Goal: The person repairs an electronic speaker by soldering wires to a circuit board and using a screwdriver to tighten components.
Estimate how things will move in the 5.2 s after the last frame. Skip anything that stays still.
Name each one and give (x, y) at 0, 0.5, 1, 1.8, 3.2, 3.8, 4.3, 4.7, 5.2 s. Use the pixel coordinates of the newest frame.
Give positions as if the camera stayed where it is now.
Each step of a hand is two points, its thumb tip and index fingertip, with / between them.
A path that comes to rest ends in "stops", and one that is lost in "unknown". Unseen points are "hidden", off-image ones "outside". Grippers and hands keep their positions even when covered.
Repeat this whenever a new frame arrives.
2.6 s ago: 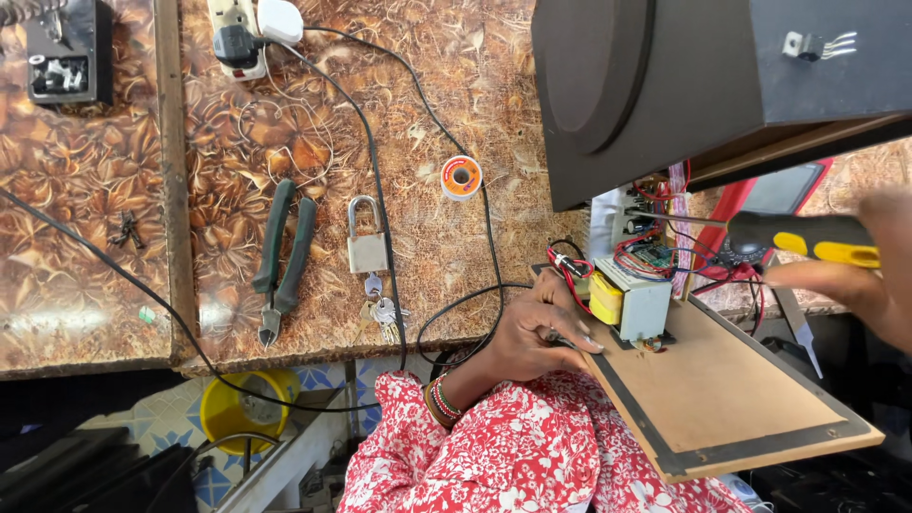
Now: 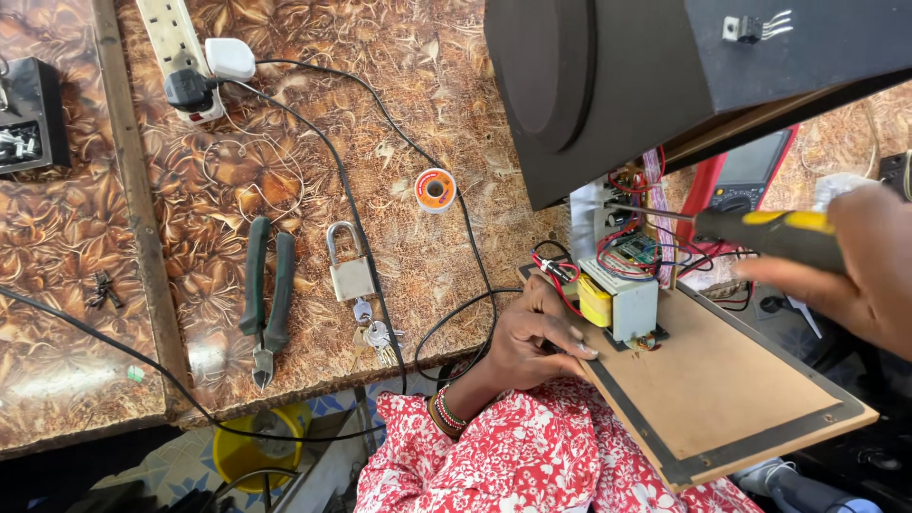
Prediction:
black and yellow screwdriver: hidden hidden (737, 232) (717, 257) (721, 233) (718, 251) (880, 174) outside (810, 178)
wooden speaker panel with circuit board and transformer: (681, 356) (682, 354) (686, 360) (681, 358) (675, 341) (673, 348) (679, 352) (729, 343) (789, 331)
left hand: (581, 373)/(589, 349) (583, 369)/(587, 342) (586, 375)/(591, 347) (581, 372)/(584, 344) (573, 356)/(572, 331) (574, 369)/(571, 342) (589, 384)/(582, 347) (629, 382)/(666, 372) (754, 338)/(749, 335)

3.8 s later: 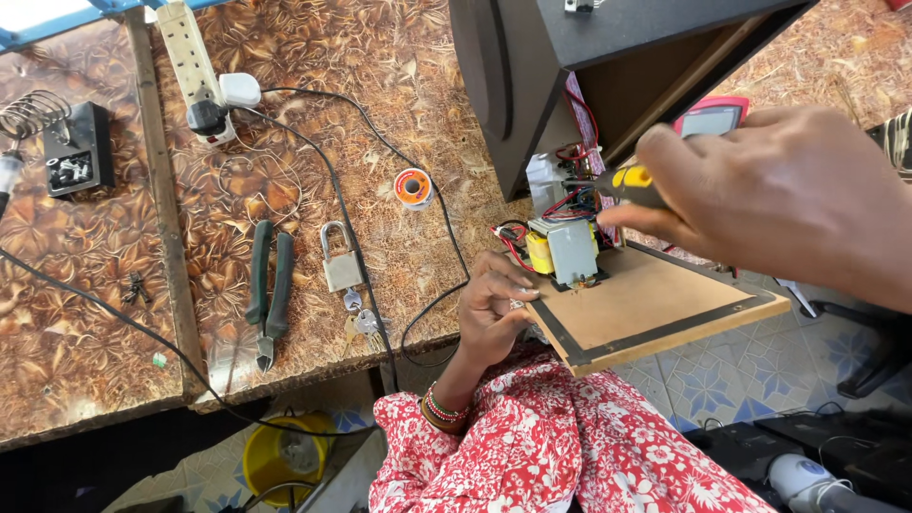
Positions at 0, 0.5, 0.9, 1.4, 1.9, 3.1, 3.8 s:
black and yellow screwdriver: (624, 182) (838, 133) (864, 129) (745, 136) (753, 151) stops
wooden speaker panel with circuit board and transformer: (620, 292) (627, 300) (635, 270) (647, 231) (562, 245) (561, 246) (565, 235)
left hand: (530, 316)/(531, 297) (545, 331)/(545, 303) (574, 320)/(587, 293) (648, 247)/(648, 248) (494, 305)/(468, 301) (479, 294)/(447, 283) (480, 293)/(460, 264)
right hand: (613, 228)/(689, 187) (795, 193)/(772, 181) (908, 157)/outside (760, 173)/(765, 157) (634, 248)/(654, 212) (648, 236)/(671, 225) (644, 245)/(680, 209)

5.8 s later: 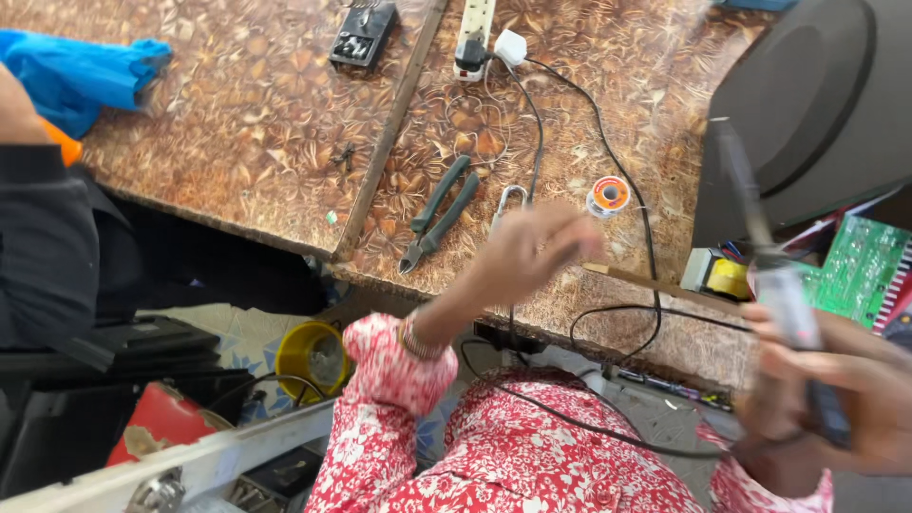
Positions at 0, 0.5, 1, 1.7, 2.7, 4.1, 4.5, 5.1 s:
wooden speaker panel with circuit board and transformer: (741, 296) (741, 296) (741, 296) (741, 296) (743, 334) (754, 346) (762, 348) (766, 347)
soldering iron: (784, 292) hidden hidden outside outside outside outside outside
orange solder wire spool: (610, 194) (617, 189) (730, 321) (899, 394) (834, 305) (813, 316) stops
left hand: (607, 256)/(604, 279) (619, 215)/(612, 171) (802, 327)/(760, 291) outside (842, 321)/(869, 297) (809, 326)/(844, 298) (811, 322)/(844, 299) (816, 322)/(851, 294)

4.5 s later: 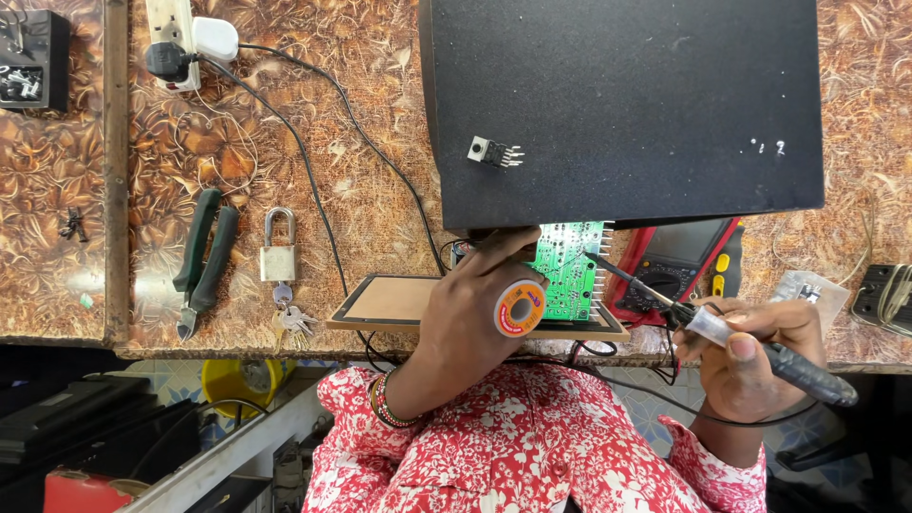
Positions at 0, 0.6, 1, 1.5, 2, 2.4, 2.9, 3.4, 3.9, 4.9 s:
soldering iron: (714, 326) (725, 327) (730, 325) (717, 318) (714, 317) (714, 318) (714, 316) (714, 318) (713, 318) (697, 334)
right hand: (738, 339)/(741, 327) (746, 338)/(751, 326) (758, 342)/(748, 322) (736, 331)/(715, 309) (737, 327)/(715, 307) (736, 330)/(715, 307) (736, 327)/(717, 306) (740, 326)/(717, 307) (738, 326)/(716, 308) (725, 351)/(724, 332)

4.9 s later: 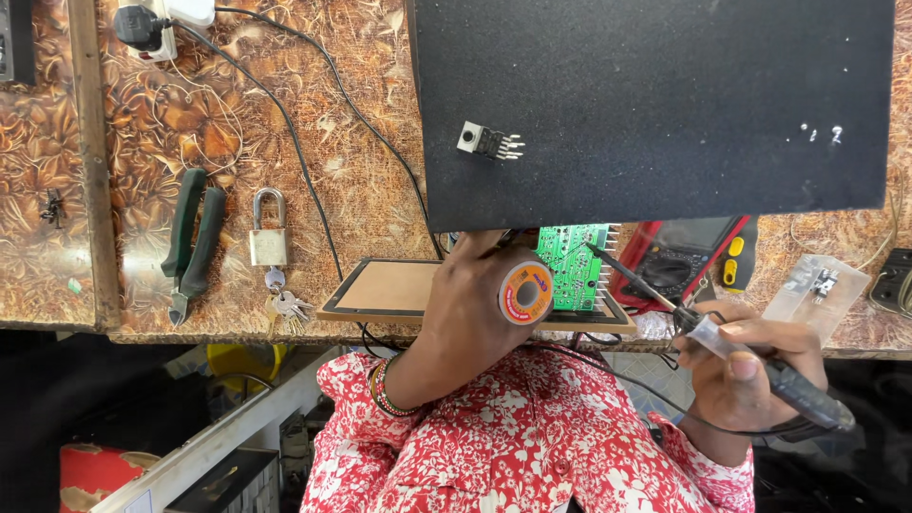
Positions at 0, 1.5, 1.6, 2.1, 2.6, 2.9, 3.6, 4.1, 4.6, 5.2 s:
soldering iron: (712, 336) (700, 343) (700, 343) (704, 348) (758, 361) (743, 358) (724, 344) (708, 346) (705, 343) (674, 353)
orange solder wire spool: (526, 294) (530, 292) (530, 292) (530, 291) (504, 292) (515, 276) (526, 290) (531, 287) (534, 286) (539, 288)
left hand: (535, 303)/(536, 270) (535, 304)/(537, 274) (536, 299)/(535, 273) (533, 300)/(536, 270) (547, 284)/(541, 269) (534, 284)/(536, 258) (530, 287)/(547, 256) (536, 293)/(551, 255) (538, 300)/(552, 253) (542, 301)/(555, 253)
right hand: (744, 357)/(742, 335) (729, 370)/(720, 338) (726, 370)/(719, 339) (729, 372)/(722, 341) (803, 391)/(786, 352) (774, 392)/(770, 352) (731, 389)/(731, 330) (730, 386)/(719, 334) (738, 381)/(721, 334) (685, 385)/(689, 341)

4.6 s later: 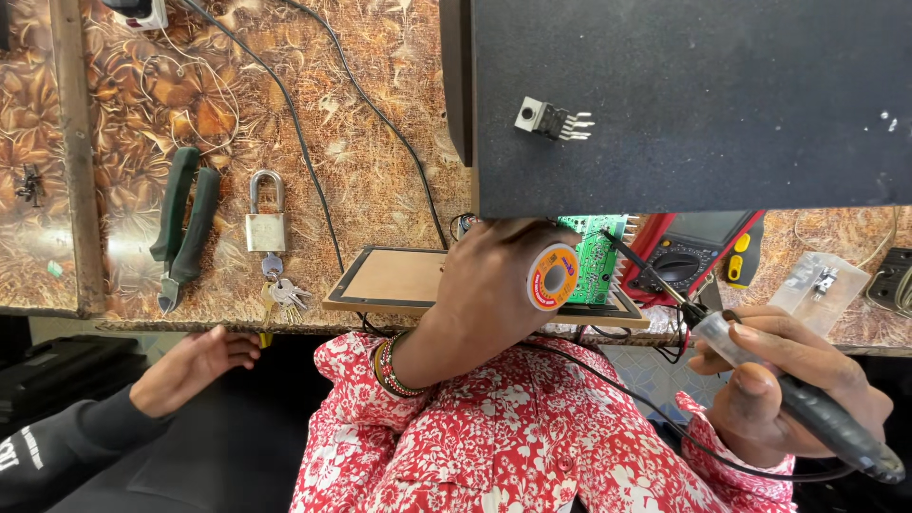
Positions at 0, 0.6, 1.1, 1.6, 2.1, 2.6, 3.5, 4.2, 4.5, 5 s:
soldering iron: (722, 339) (700, 349) (722, 347) (756, 315) (749, 310) (751, 296) (765, 280) (766, 283) (777, 285) (772, 291)
left hand: (555, 292)/(574, 243) (560, 292)/(577, 244) (555, 285)/(573, 245) (553, 285)/(572, 249) (554, 278)/(569, 248) (553, 278)/(568, 249) (552, 273)/(570, 246) (552, 282)/(565, 245) stops
right hand: (755, 378)/(739, 331) (710, 381)/(717, 338) (749, 386)/(737, 339) (811, 344)/(791, 307) (797, 325)/(776, 298) (799, 309)/(773, 281) (821, 279)/(787, 259) (819, 291)/(784, 265) (827, 297)/(793, 271) (831, 300)/(797, 277)

